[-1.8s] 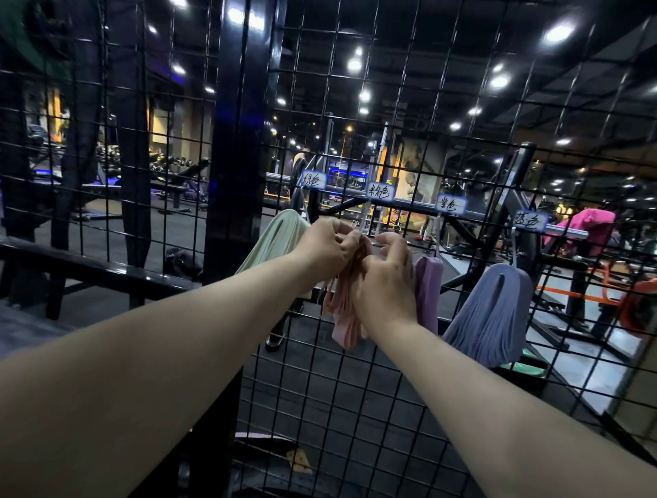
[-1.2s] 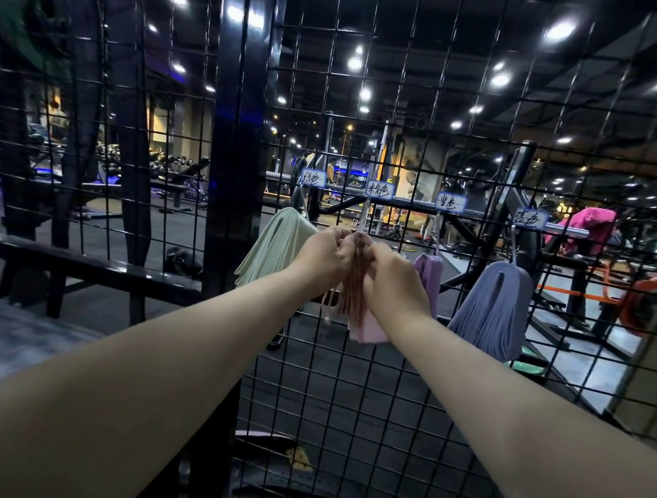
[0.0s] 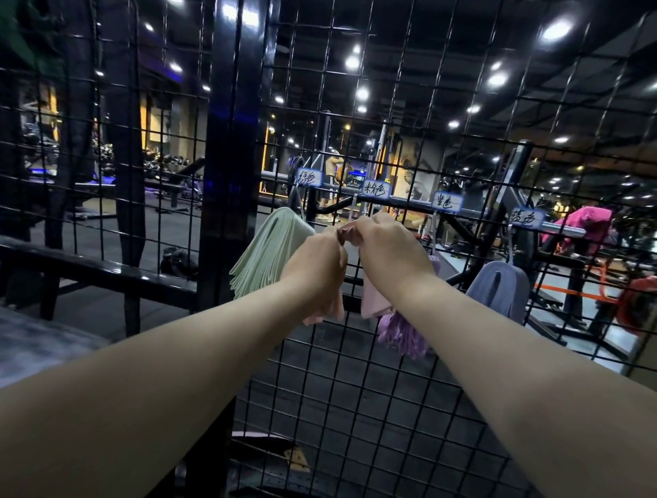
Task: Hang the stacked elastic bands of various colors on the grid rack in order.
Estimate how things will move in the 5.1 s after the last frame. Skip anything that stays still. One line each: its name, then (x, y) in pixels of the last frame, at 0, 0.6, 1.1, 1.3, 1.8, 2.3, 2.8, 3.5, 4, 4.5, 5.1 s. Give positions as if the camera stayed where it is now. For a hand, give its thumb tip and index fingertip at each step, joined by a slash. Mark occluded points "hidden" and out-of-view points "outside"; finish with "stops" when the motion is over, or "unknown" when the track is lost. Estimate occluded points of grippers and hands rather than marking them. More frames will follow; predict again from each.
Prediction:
bundle of pink elastic bands: (372, 300) (358, 294) (358, 293) (349, 290) (343, 294) (337, 294) (343, 283) (339, 281) (346, 282) (348, 282) (342, 282)
left hand: (335, 240)/(338, 238) (333, 240)/(337, 241) (330, 239)/(333, 237) (338, 236)/(343, 227) (333, 243)/(336, 233) (332, 243)/(335, 248) (334, 261)/(342, 254) (323, 280)/(333, 267) (334, 271)/(346, 272) (337, 246)/(349, 241) (330, 238)/(342, 245)
right hand: (365, 234)/(354, 230) (364, 229)/(362, 219) (354, 233)/(349, 230) (353, 226)/(348, 226) (342, 230)/(345, 234) (336, 237)/(344, 233) (340, 246)/(356, 245) (330, 262)/(352, 256) (354, 259)/(358, 267) (354, 259)/(360, 270) (362, 264)/(361, 274)

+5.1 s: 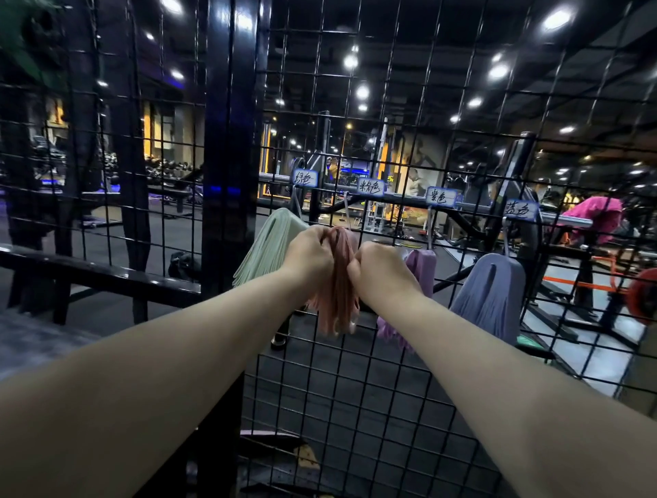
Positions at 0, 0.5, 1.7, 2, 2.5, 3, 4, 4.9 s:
bundle of pink elastic bands: (340, 279) (342, 283) (349, 293) (351, 285) (352, 285) (349, 287) (354, 254) (351, 258)
left hand: (327, 237)/(340, 243) (333, 254)/(344, 249) (343, 237)/(345, 232) (344, 251)/(338, 249) (352, 246)/(343, 250) (353, 238)/(354, 241) (368, 300)/(333, 261) (365, 299)/(335, 264)
right hand: (359, 261)/(358, 270) (335, 251)/(355, 260) (349, 236)/(348, 232) (356, 251)/(359, 238) (360, 243)/(362, 246) (362, 241)/(357, 242) (336, 253)/(361, 264) (334, 263)/(359, 262)

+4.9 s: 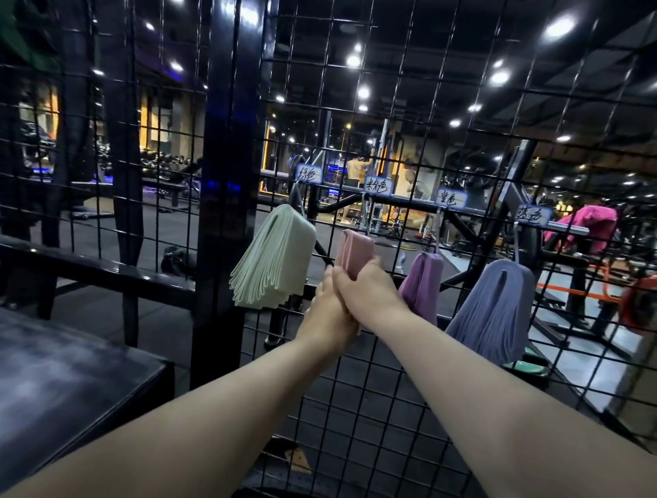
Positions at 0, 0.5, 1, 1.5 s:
bundle of pink elastic bands: (355, 259) (352, 271) (339, 278) (353, 261)
left hand: (369, 302)/(337, 265) (365, 309)/(342, 297) (364, 359)/(330, 352) (350, 281)/(332, 255)
right hand: (338, 263)/(363, 264) (335, 284)/(371, 266) (342, 281)/(370, 278) (366, 261)/(370, 263)

